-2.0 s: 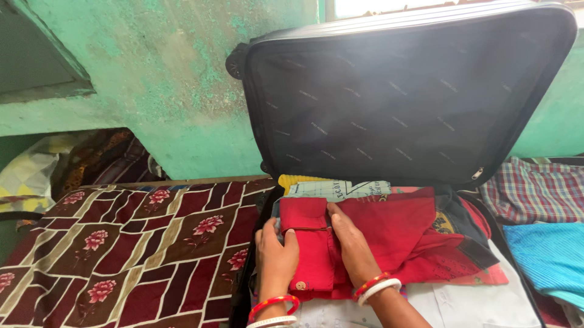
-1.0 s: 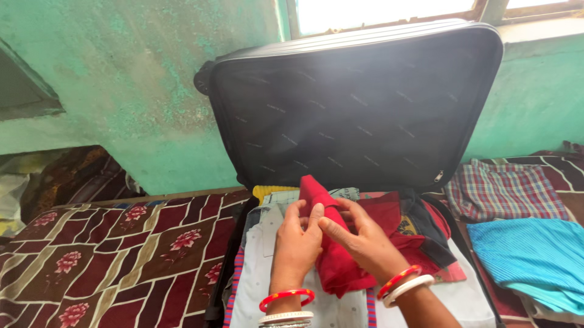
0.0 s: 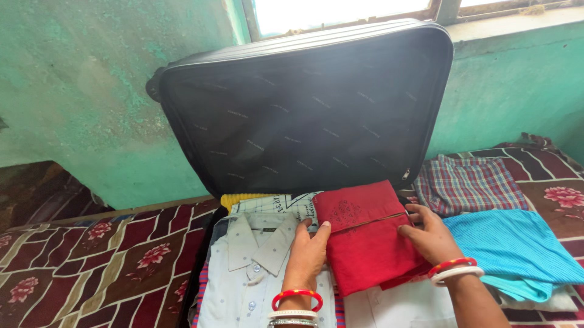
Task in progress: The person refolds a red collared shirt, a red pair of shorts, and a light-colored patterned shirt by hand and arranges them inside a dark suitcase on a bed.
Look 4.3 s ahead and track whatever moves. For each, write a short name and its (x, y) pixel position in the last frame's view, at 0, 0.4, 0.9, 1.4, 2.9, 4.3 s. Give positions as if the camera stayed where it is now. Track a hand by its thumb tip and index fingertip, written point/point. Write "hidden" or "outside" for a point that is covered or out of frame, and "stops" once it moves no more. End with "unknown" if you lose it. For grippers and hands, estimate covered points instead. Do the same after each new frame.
red collared shirt with gold lettering: (370, 237) (373, 236) (382, 205) (407, 179) (345, 250) (505, 220)
left hand: (327, 222)/(313, 218) (334, 218)/(325, 221) (343, 197)/(356, 194) (358, 213)/(382, 262) (299, 236)/(277, 220) (454, 212)/(440, 190)
right hand: (401, 227)/(407, 207) (395, 246)/(385, 227) (380, 242)/(383, 217) (436, 187)/(424, 177) (373, 215)/(375, 216) (526, 193)/(509, 191)

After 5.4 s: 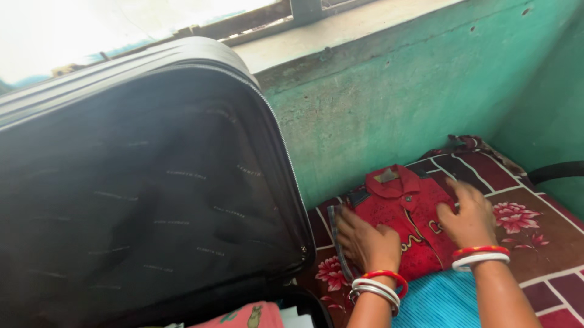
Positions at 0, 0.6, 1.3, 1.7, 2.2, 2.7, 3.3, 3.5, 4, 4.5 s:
red collared shirt with gold lettering: (411, 223) (409, 218) (423, 219) stops
pale dotted collared shirt: (209, 319) (209, 319) (209, 319) (209, 319) (209, 319) outside outside outside (238, 292) (233, 320)
left hand: (380, 227)/(341, 208) (404, 215)/(390, 192) (395, 234)/(389, 197) (320, 272)/(304, 235) outside/(192, 318) outside outside outside outside/(245, 312) (234, 311)/(187, 291)
right hand: (441, 205)/(451, 178) (401, 208)/(403, 187) (403, 211)/(408, 204) (375, 232)/(374, 230) (292, 282)/(304, 259) (273, 319)/(290, 264) outside/(251, 295) (238, 311)/(252, 271) (309, 250)/(262, 245) (293, 260)/(240, 261)

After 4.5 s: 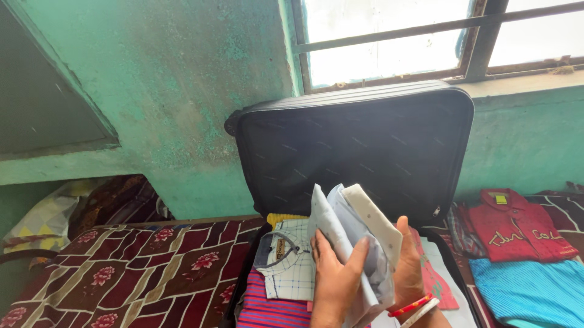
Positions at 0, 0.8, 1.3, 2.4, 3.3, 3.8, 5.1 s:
pale dotted collared shirt: (358, 251) (377, 266) (369, 280) (364, 278) (348, 284) (348, 284) (308, 280)
left hand: (363, 242)/(319, 229) (270, 259)/(284, 251) (264, 283)/(268, 272) (342, 287)/(293, 265) (320, 289)/(296, 261) (320, 281)/(300, 261) (185, 277)/(196, 273)
right hand: (410, 221)/(366, 215) (492, 238)/(468, 224) (492, 254)/(459, 246) (366, 258)/(373, 234) (356, 279)/(360, 256) (359, 279)/(363, 256) (284, 278)/(293, 249)

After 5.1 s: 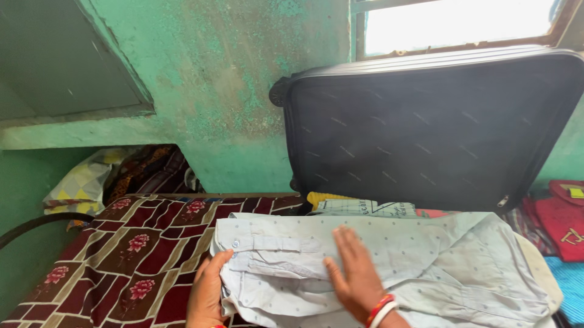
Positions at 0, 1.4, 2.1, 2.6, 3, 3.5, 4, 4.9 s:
pale dotted collared shirt: (383, 269) (400, 267) (413, 267) (416, 267) (415, 266) (412, 266) (415, 269) (431, 269)
left hand: (228, 251)/(237, 247) (273, 252)/(280, 241) (342, 257)/(331, 238) (321, 256)/(326, 239) (291, 261)/(283, 250) (293, 266)/(283, 266) (302, 267)/(305, 260) (337, 253)/(332, 241)
right hand: (328, 261)/(339, 231) (318, 237)/(302, 235) (351, 228)/(326, 232) (360, 224)/(358, 210) (333, 249)/(332, 235) (341, 242)/(332, 237) (374, 230)/(358, 224) (397, 227)/(378, 228)

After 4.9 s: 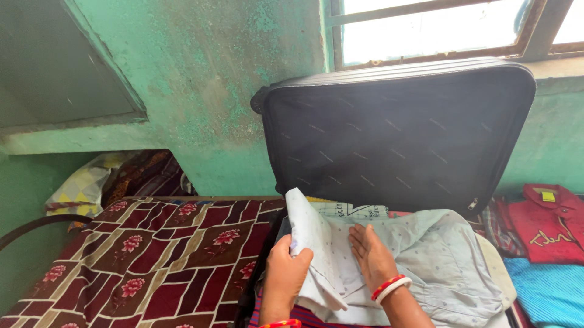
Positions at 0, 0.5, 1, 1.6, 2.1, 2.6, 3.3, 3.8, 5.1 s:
pale dotted collared shirt: (397, 264) (404, 265) (413, 256) (402, 262) (409, 267) (409, 269) (398, 221) (438, 249) (380, 271)
left hand: (306, 249)/(305, 238) (354, 245)/(347, 232) (416, 262)/(408, 247) (365, 247)/(346, 238) (369, 257)/(352, 254) (377, 258)/(362, 256) (404, 241)/(413, 215) (379, 220)/(384, 218) (332, 239)/(317, 225)
right hand: (370, 226)/(355, 227) (384, 220)/(362, 224) (400, 221)/(387, 236) (431, 249)/(421, 241) (455, 259)/(455, 239) (453, 261)/(462, 240) (426, 210)/(395, 227) (466, 196)/(414, 191) (424, 231)/(425, 218)

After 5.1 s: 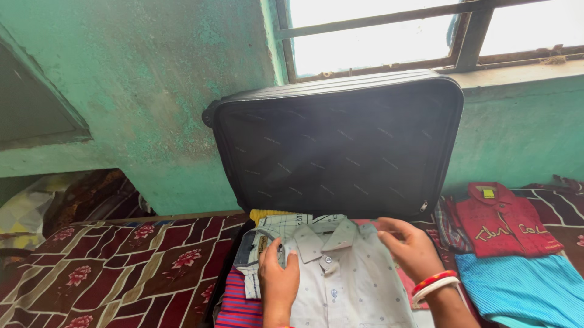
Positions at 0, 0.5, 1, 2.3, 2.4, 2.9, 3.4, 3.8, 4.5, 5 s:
pale dotted collared shirt: (342, 278) (342, 274) (341, 275) (340, 276) (339, 275) (342, 274) (350, 271) (365, 271) (354, 270) (346, 278)
left hand: (293, 250)/(279, 237) (323, 271)/(308, 248) (324, 273)/(309, 251) (299, 261)/(281, 249) (298, 258)/(280, 248) (298, 259)/(295, 248) (316, 250)/(320, 246) (352, 260)/(358, 253) (304, 253)/(307, 246) (302, 257)/(287, 251)
right hand: (380, 235)/(381, 221) (340, 267)/(336, 263) (342, 251)/(342, 237) (364, 252)/(374, 234) (363, 261)/(371, 239) (365, 253)/(372, 237) (368, 244)/(379, 226) (378, 238)/(378, 225) (389, 245)/(380, 241) (374, 248)/(393, 233)

